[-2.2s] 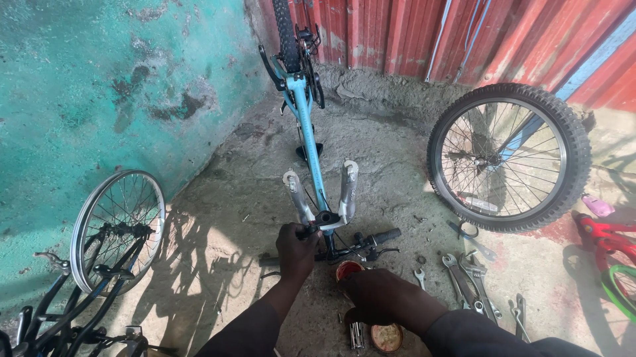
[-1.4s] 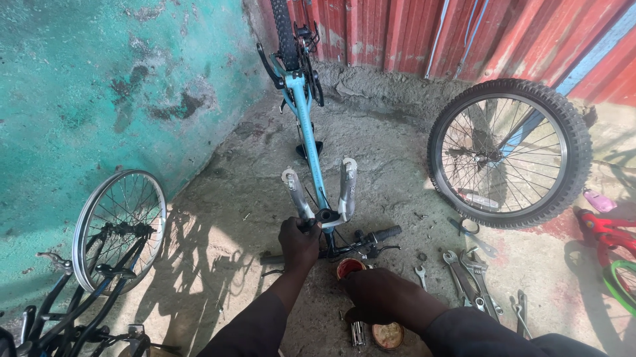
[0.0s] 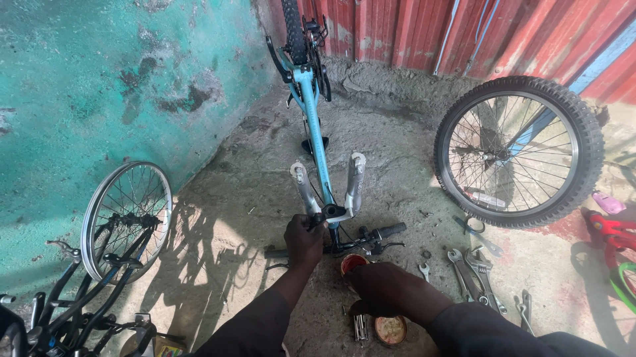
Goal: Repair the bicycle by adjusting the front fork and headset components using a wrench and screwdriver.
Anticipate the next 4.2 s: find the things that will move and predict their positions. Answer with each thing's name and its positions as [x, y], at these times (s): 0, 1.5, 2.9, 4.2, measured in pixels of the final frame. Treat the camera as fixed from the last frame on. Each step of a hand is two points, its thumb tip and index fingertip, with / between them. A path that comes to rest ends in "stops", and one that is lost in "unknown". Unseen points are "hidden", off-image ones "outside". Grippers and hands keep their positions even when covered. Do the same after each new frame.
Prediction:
left hand: [326, 221]/[313, 221] [313, 217]/[330, 223] [349, 306]/[338, 307] [318, 219]/[321, 215]
right hand: [354, 315]/[362, 292] [356, 269]/[353, 243] [371, 285]/[360, 259] [349, 218]/[329, 208]

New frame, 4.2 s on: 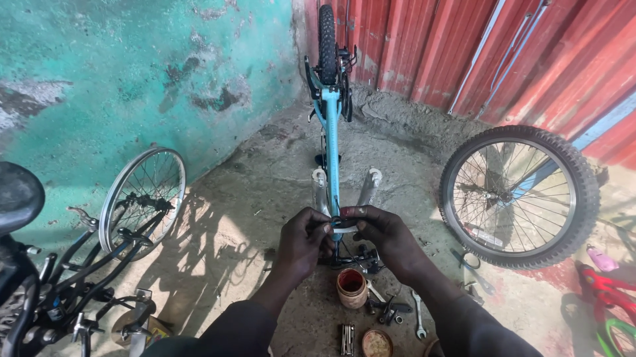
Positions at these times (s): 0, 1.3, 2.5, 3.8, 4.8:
left hand: [327, 223]/[330, 220] [327, 217]/[327, 221] [332, 224]/[335, 219] [331, 224]/[333, 220] [339, 228]/[341, 218]
right hand: [357, 224]/[341, 213] [355, 225]/[340, 220] [357, 224]/[343, 219] [355, 222]/[347, 212] [352, 226]/[358, 206]

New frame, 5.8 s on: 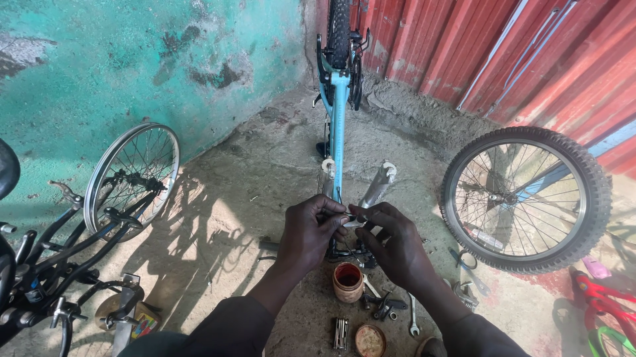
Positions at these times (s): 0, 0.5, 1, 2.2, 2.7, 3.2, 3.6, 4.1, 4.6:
left hand: [345, 217]/[346, 210] [346, 214]/[345, 211] [344, 210]/[342, 210] [340, 210]/[333, 215] [338, 208]/[333, 214] [340, 211]/[340, 211] [324, 241]/[324, 242] [327, 232]/[326, 233] [324, 230]/[323, 232]
right hand: [357, 230]/[351, 209] [362, 233]/[352, 210] [366, 231]/[355, 211] [361, 236]/[351, 207] [359, 242]/[345, 211] [359, 234]/[351, 216] [368, 241]/[367, 228] [371, 258]/[370, 240] [372, 259]/[369, 241]

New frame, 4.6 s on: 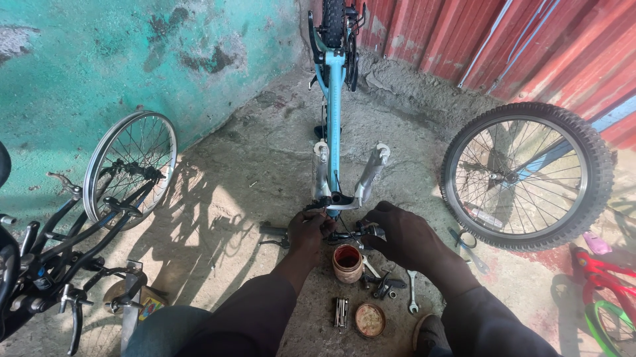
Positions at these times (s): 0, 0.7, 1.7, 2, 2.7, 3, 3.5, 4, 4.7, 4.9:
left hand: [320, 214]/[320, 215] [326, 213]/[322, 213] [337, 211]/[322, 214] [336, 210]/[331, 213] [324, 208]/[332, 213] [323, 213]/[327, 213] [326, 214]/[324, 214] [331, 214]/[322, 213] stops
right hand: [365, 240]/[363, 223] [367, 243]/[366, 227] [369, 250]/[369, 231] [367, 253]/[366, 233] [364, 255]/[365, 233] [364, 257]/[365, 236] [369, 258]/[367, 236] [367, 260]/[364, 236] stops

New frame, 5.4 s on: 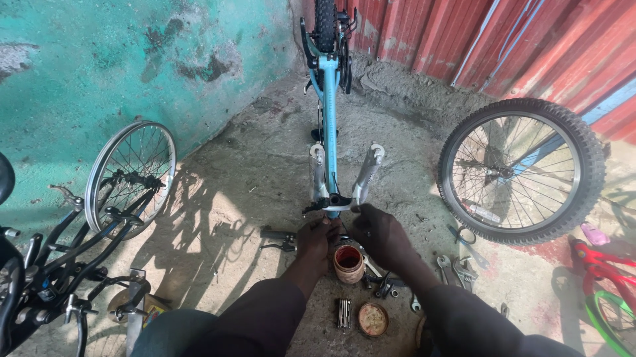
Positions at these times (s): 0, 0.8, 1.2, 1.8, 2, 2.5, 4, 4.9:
left hand: [326, 219]/[331, 221] [342, 224]/[351, 231] [294, 166]/[291, 154] [308, 142]/[323, 131] [310, 142]/[323, 133] [315, 144]/[324, 132] [320, 149]/[323, 136] [319, 151]/[322, 137]
right hand: [347, 234]/[350, 214] [340, 231]/[349, 205] [339, 236]/[355, 218] [321, 218]/[342, 208] [320, 219]/[340, 209] [319, 216]/[342, 208] [321, 215]/[332, 213] [328, 213]/[328, 213]

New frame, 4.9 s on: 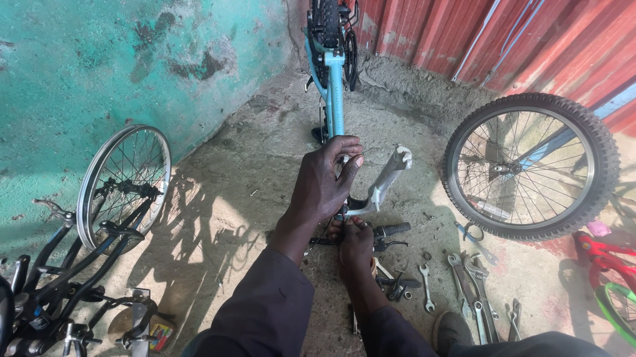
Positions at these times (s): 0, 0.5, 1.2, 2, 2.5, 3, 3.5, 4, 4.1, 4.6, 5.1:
right hand: [350, 219]/[350, 218] [347, 219]/[350, 217] [348, 220]/[342, 219] [349, 239]/[357, 228] [357, 233]/[365, 230] [347, 224]/[363, 218] [346, 222]/[362, 217] [350, 221]/[356, 223] [350, 221]/[354, 223] stops

